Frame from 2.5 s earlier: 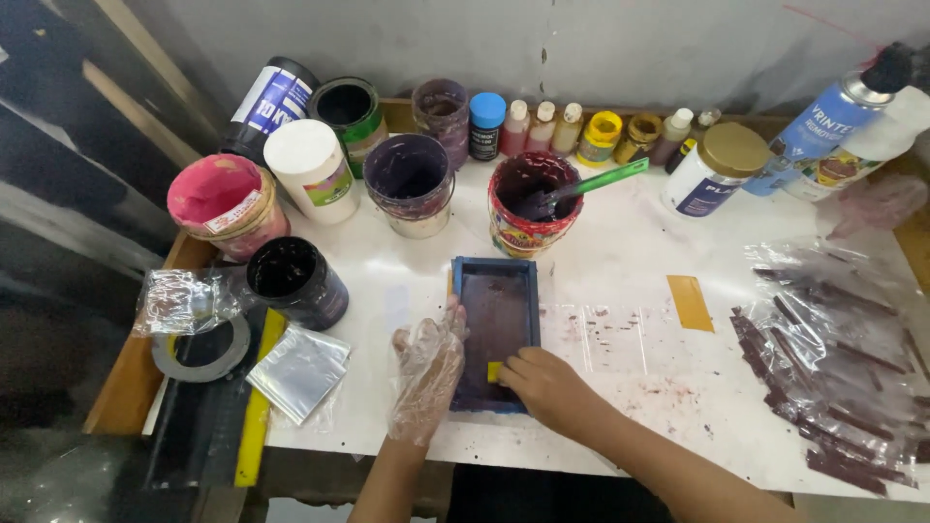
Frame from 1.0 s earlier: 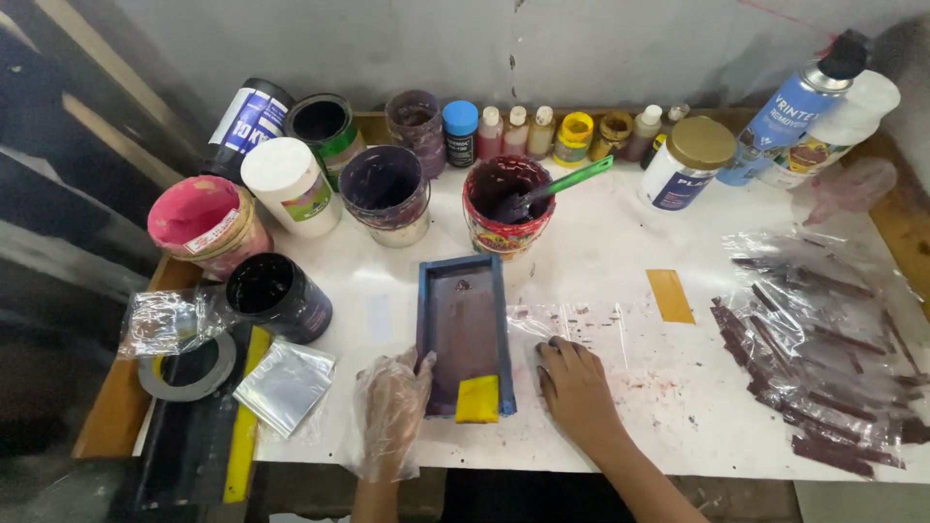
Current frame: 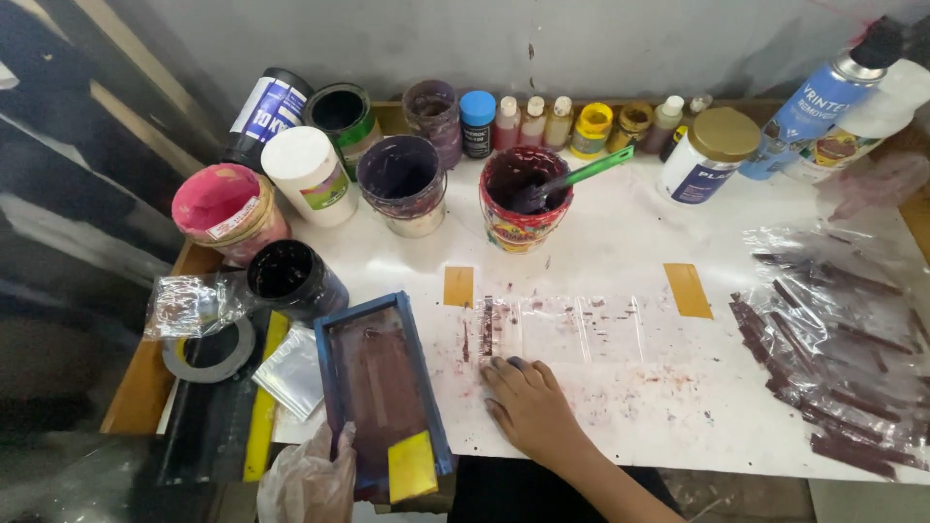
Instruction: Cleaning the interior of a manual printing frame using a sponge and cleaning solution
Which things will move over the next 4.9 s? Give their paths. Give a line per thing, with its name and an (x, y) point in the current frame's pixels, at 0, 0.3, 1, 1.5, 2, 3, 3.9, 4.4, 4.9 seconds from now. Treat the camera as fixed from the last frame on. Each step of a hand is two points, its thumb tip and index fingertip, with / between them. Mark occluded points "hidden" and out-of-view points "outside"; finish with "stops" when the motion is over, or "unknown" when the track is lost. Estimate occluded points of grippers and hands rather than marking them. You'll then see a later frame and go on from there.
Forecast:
blue screen printing frame: (382, 395) (389, 396) (397, 399) (392, 402) (400, 399) (447, 384) (512, 347) stops
clear plastic sheet: (561, 330) (556, 329) (547, 333) (541, 338) (575, 318) stops
left hand: (350, 421)/(328, 404) (358, 421)/(339, 413) (364, 421)/(343, 416) (365, 425)/(339, 422) (369, 418)/(347, 417) (414, 404)/(392, 401) (481, 390)/(461, 350) (489, 392)/(467, 351) (495, 488)/(471, 436)
right hand: (487, 401)/(483, 368) (474, 405)/(471, 368) (493, 398)/(485, 367) (496, 406)/(481, 370) (569, 366)/(557, 335) (537, 382)/(533, 351) (550, 371)/(559, 333) stops

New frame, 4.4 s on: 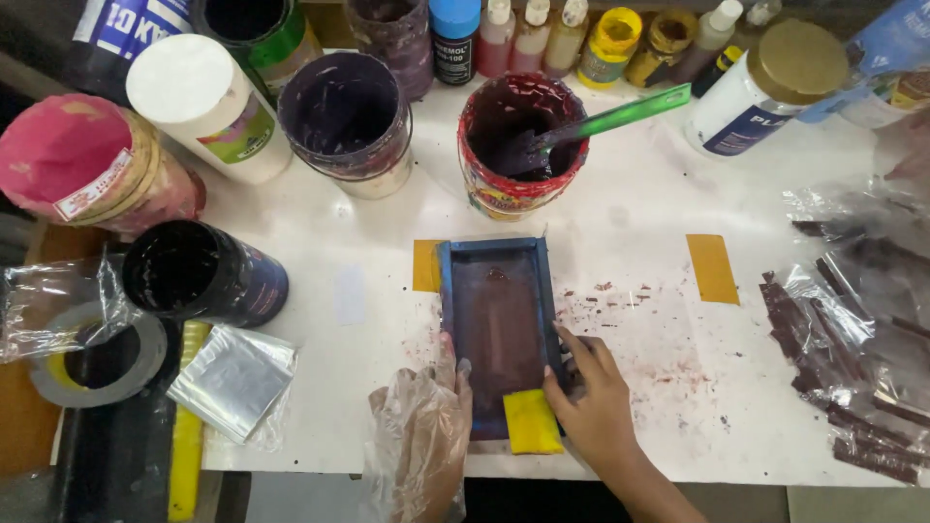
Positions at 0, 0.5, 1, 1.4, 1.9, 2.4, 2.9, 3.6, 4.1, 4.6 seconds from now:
left hand: (468, 392)/(441, 343) (475, 489)/(448, 436) (469, 417)/(438, 357) (466, 393)/(438, 341) (487, 400)/(445, 341) (477, 379)/(429, 345) (450, 420)/(465, 367) (462, 413)/(474, 374) (470, 418)/(471, 372) (469, 428)/(469, 364)

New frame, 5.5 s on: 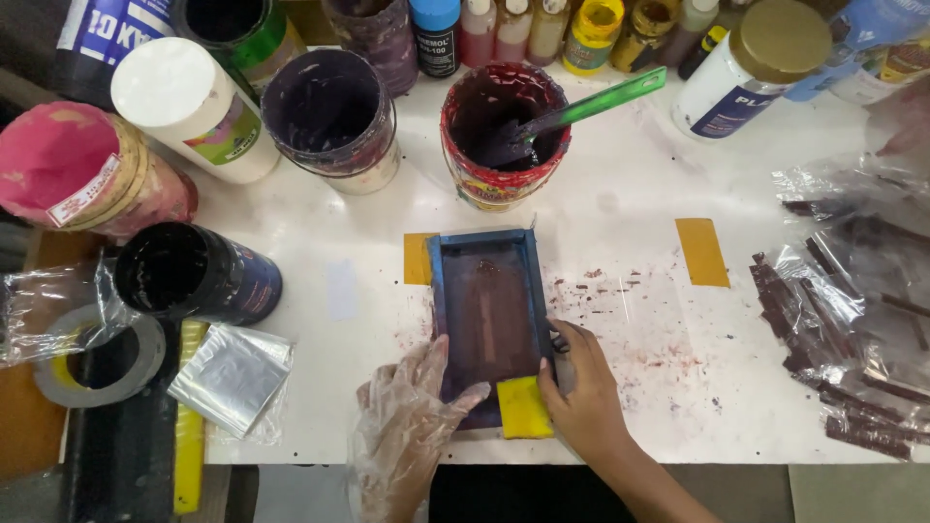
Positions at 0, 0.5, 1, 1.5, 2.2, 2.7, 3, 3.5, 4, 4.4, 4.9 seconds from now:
small yellow sponge squeegee: (525, 407) (525, 407) (525, 407) (514, 380) (489, 267) (493, 305) (500, 370) (498, 262) (513, 290) (506, 290) (493, 307)
left hand: (483, 384)/(440, 335) (479, 385)/(439, 335) (491, 420)/(440, 340) (484, 417)/(442, 337) stops
right hand: (537, 367)/(548, 321) (537, 367)/(547, 321) (533, 370)/(547, 324) (534, 394)/(521, 374) (499, 278)/(493, 267) (509, 317)/(498, 307) (525, 376)/(501, 368) (508, 271)/(505, 262) (516, 274)/(515, 266) (512, 293)/(512, 284) (507, 322)/(499, 316)

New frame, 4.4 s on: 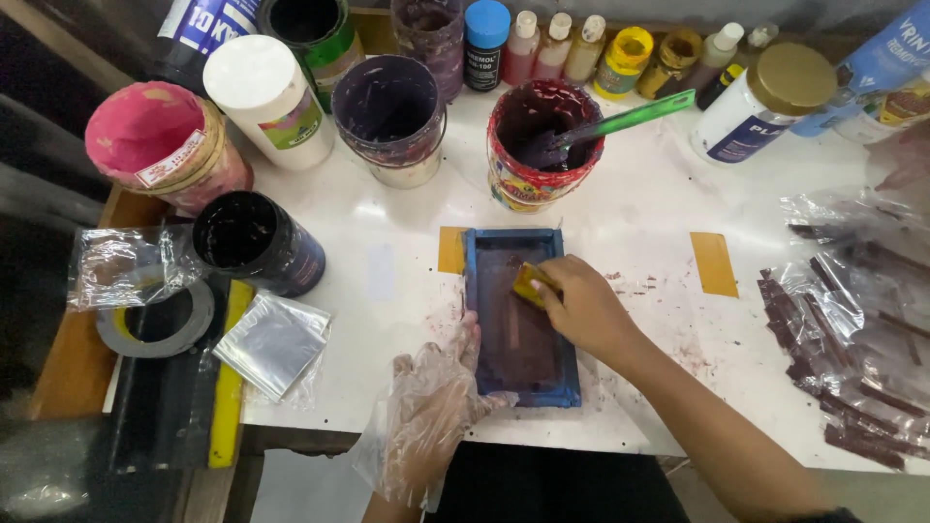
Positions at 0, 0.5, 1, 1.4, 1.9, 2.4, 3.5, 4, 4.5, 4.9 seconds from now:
small yellow sponge squeegee: (532, 285) (519, 299) (521, 302) (521, 348) (517, 301) (524, 316) (524, 366) (524, 357) (515, 294) (526, 359)
right hand: (538, 288)/(536, 281) (531, 314)/(523, 308) (541, 310)/(529, 303) (537, 357)/(522, 352) (537, 305)/(523, 300) (548, 327)/(529, 316) (553, 367)/(529, 362) (541, 380)/(522, 367) (535, 298)/(524, 297) (550, 378)/(531, 365)

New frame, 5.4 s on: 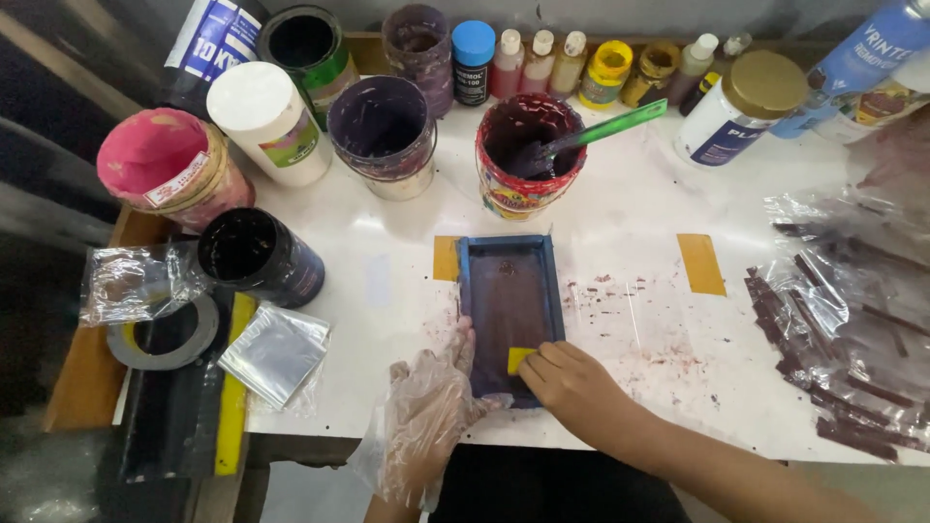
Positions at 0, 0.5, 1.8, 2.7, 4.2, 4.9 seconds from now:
blue screen printing frame: (511, 321) (511, 322) (514, 322) (509, 326) (374, 353) (368, 372)
small yellow sponge squeegee: (522, 360) (524, 354) (502, 296) (533, 389) (581, 393) (581, 393)
clear plastic sheet: (584, 315) (584, 315) (584, 315) (584, 315) (584, 315) (530, 333)
left hand: (501, 404)/(466, 324) (503, 402)/(467, 324) (499, 399)/(469, 329) (492, 365)/(451, 334) (350, 399)/(320, 407) (344, 417)/(316, 429)
right hand: (542, 379)/(520, 366) (539, 381)/(523, 365) (518, 305)/(514, 303) (541, 419)/(538, 383) (546, 372)/(543, 332) (462, 413)/(451, 370)

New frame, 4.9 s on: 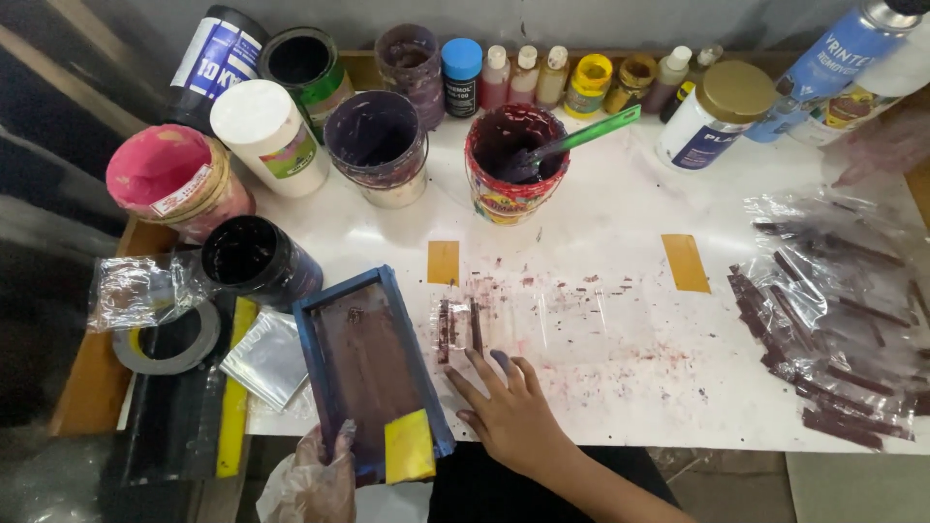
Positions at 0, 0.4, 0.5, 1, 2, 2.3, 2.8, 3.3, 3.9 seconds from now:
blue screen printing frame: (371, 376) (390, 373) (416, 360) (541, 333) (551, 325) (548, 325) (537, 333) (544, 329) (553, 324)
small yellow sponge squeegee: (408, 446) (408, 446) (408, 446) (408, 446) (408, 446) (408, 446) (408, 446) (408, 446) (638, 342)
left hand: (348, 420)/(320, 433) (366, 413)/(337, 426) (391, 410)/(361, 406) (505, 383)/(499, 358) (518, 369)/(501, 367) (527, 383)/(503, 375) (495, 401)/(478, 389) (511, 386)/(497, 383) (551, 399)/(513, 329)
right hand: (463, 412)/(451, 371) (566, 372)/(566, 334) (601, 360)/(603, 324) (618, 367)/(620, 333) (600, 365)/(608, 326) (596, 366)/(605, 327) (594, 370)/(602, 328) (592, 377)/(602, 333) (577, 437)/(573, 380)

